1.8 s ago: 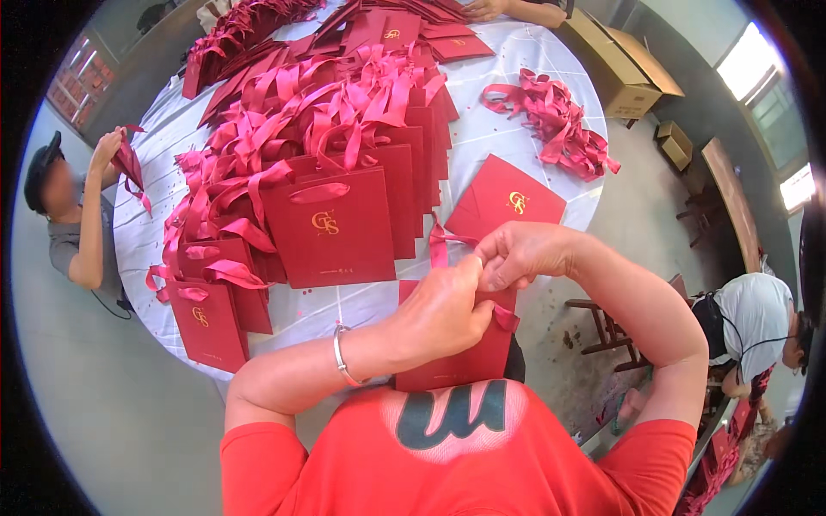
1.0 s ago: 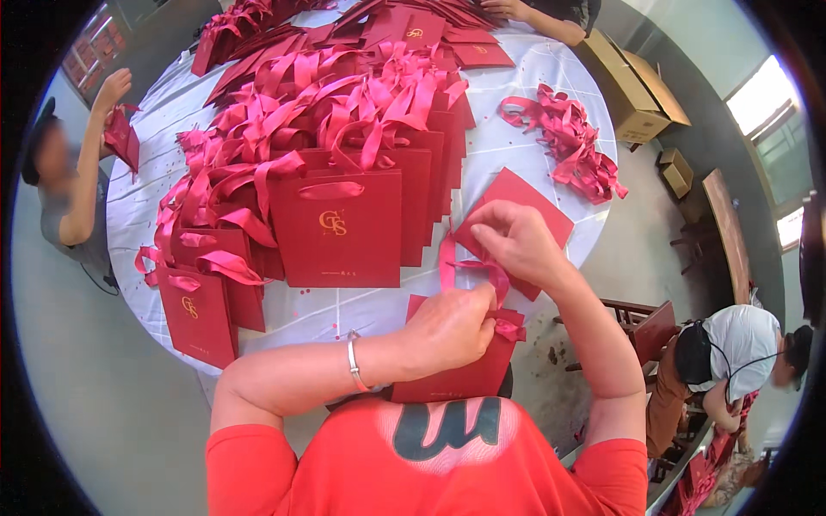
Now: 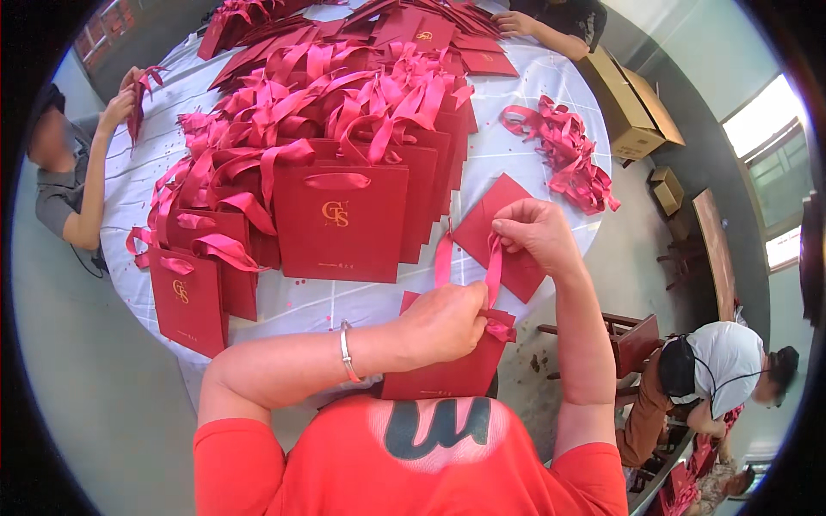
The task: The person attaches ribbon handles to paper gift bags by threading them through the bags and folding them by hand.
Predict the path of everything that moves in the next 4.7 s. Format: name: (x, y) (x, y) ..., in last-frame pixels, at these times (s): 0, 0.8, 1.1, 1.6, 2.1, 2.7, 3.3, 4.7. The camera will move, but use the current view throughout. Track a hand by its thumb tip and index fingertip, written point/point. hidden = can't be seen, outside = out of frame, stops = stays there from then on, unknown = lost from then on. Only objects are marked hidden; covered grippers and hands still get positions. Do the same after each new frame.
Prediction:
pink satin ribbon handle: (494, 277) (490, 281) (499, 323) (495, 314) (494, 277) (495, 278) (492, 283) (544, 347)
right hand: (497, 221)/(498, 219) (479, 225)/(480, 221) (452, 257)/(453, 244) (469, 240)/(466, 232) (497, 217)/(495, 218) (495, 220)/(495, 217) (497, 217)/(498, 214) (613, 388)/(609, 369)

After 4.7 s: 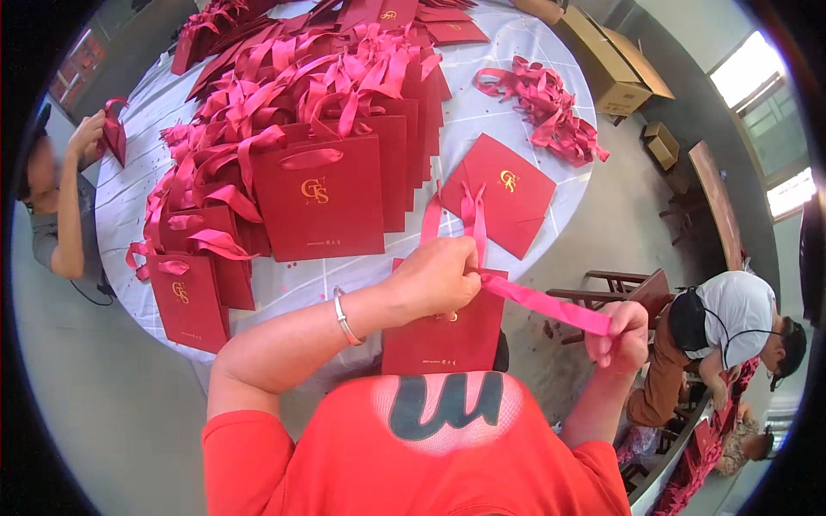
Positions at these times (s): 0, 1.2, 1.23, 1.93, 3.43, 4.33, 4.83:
red paper gift bag with gold logo: (445, 320) (452, 312) (451, 312) (438, 308) stops
pink satin ribbon handle: (542, 303) (469, 235) (468, 235) (460, 228) (457, 224) (458, 227) (454, 217)
left hand: (471, 277)/(465, 276) (409, 265)/(423, 267) (406, 268)/(421, 268) (409, 276)/(419, 275) (425, 279)/(416, 275) (407, 280)/(417, 271) (401, 277)/(419, 272)
right hand: (620, 340)/(614, 320) (469, 279)/(476, 269) (469, 279)/(475, 270) (455, 283)/(455, 267) (460, 279)/(462, 261) (435, 283)/(436, 276) (426, 273)/(430, 265)

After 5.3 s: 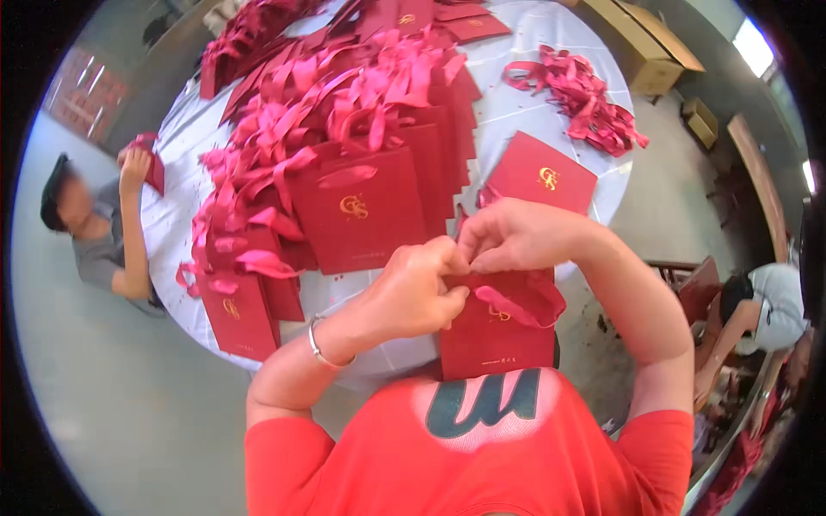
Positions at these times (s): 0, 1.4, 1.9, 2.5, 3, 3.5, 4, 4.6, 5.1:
red paper gift bag with gold logo: (497, 320) (510, 323) (491, 336) (341, 241) (342, 235) stops
pink satin ribbon handle: (523, 307) (524, 292) (497, 300) (317, 209) (325, 202) stops
red paper gift bag with folded bottom: (542, 183) (542, 183) (542, 183) (542, 183) (542, 183) (530, 197) (484, 304) (469, 320) (464, 320)
left hand: (461, 292)/(462, 278) (457, 277)/(435, 265) (487, 291)/(483, 277) (274, 158)/(250, 145) (355, 190)/(329, 160) (460, 271)/(469, 261) (459, 258)/(468, 232) (478, 270)/(470, 250) (479, 274)/(467, 258)
right hand: (473, 261)/(463, 257) (551, 268)/(562, 268) (532, 286)/(547, 267) (379, 186)/(388, 157) (513, 216)/(532, 171) (529, 249)/(551, 197) (508, 358)/(507, 306) (500, 342)/(492, 305) (561, 146)/(571, 144)

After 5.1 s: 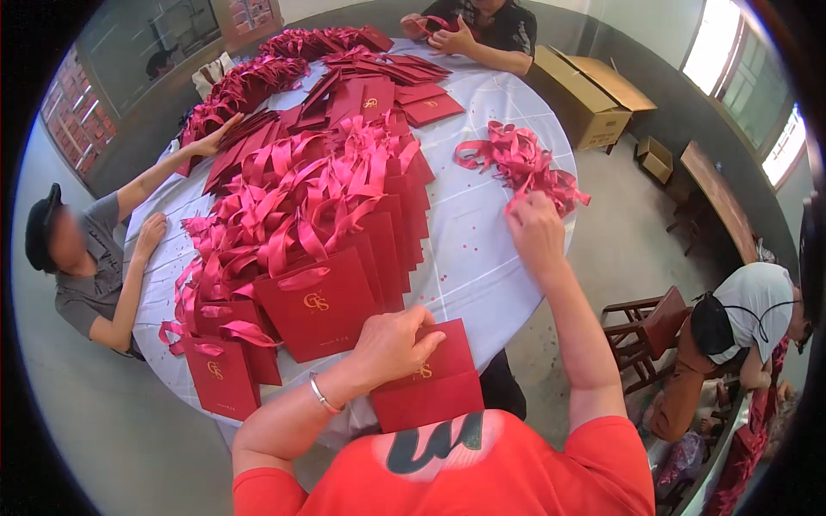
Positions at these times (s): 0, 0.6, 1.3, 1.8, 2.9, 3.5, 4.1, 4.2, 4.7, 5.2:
pink satin ribbon handle: hidden (507, 263) (490, 331) (522, 311) (514, 312) (513, 313) (512, 313) (512, 312) stops
left hand: (438, 337)/(426, 324) (442, 338)/(423, 324) (433, 333)/(440, 331) (432, 337)/(444, 340) (434, 358)/(440, 347) (432, 359)/(434, 349) (437, 354)/(434, 349) (438, 356)/(433, 349) (437, 352)/(434, 346) (432, 353)/(430, 344)
right hand: (510, 217)/(518, 214) (507, 244)/(523, 243) (473, 304)/(467, 296) (456, 330)/(460, 321) (446, 331)/(450, 324) (441, 331)/(448, 322) (441, 331)/(448, 324) (442, 331)/(449, 323) (457, 331)/(466, 324) (448, 350)/(449, 343)

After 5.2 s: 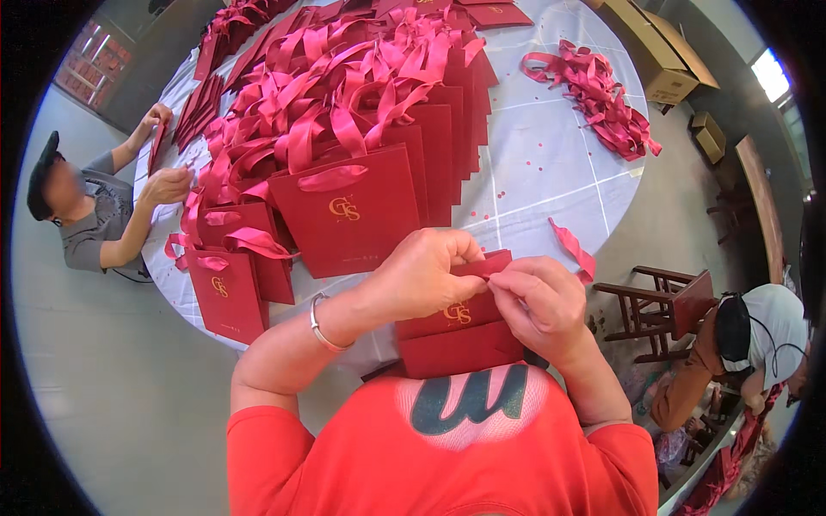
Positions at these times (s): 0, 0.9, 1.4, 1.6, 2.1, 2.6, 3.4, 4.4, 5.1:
red paper gift bag with folded bottom: (458, 319) (459, 318) (467, 325) (470, 327) (469, 329) (465, 326) (466, 326) (496, 314) (501, 320)
pink satin ribbon handle: (574, 252) (571, 252) (537, 305) (546, 303) (547, 299) (508, 305) (558, 288) (523, 243) (524, 251)
left hand: (476, 284)/(476, 272) (474, 282)/(477, 270) (490, 292)/(491, 273) (490, 302)/(489, 284) (491, 310)/(491, 293) (484, 289)/(483, 273) (480, 278)/(490, 263) (462, 278)/(479, 261) (470, 281)/(476, 286)
right hand: (498, 285)/(503, 278) (489, 285)/(494, 279) (503, 253)/(511, 257) (504, 285)/(518, 288) (493, 268)/(494, 275) (537, 208)/(548, 215) (638, 279)/(646, 280) (532, 264)/(532, 256) (538, 262)/(537, 252)

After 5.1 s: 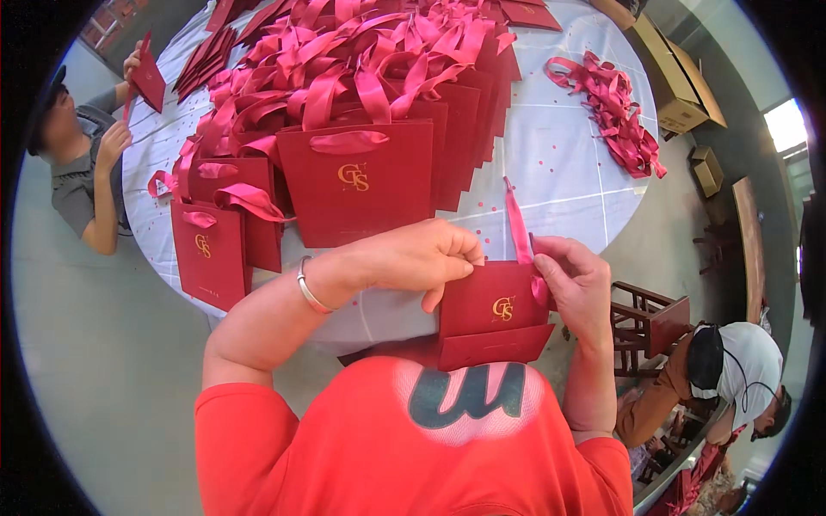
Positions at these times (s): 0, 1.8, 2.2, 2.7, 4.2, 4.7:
pink satin ribbon handle: (524, 248) (524, 238) (524, 238) (531, 240) (521, 312) (516, 321)
left hand: (469, 270)/(473, 276) (482, 297)/(479, 287) (482, 298)/(484, 281) (481, 295)/(483, 277) (484, 286)/(487, 272) (478, 296)/(475, 280)
right hand: (537, 260)/(538, 251) (515, 293)/(520, 284) (497, 295)/(507, 288) (496, 293)/(505, 291) (503, 258)/(496, 247) (481, 272)/(476, 255)

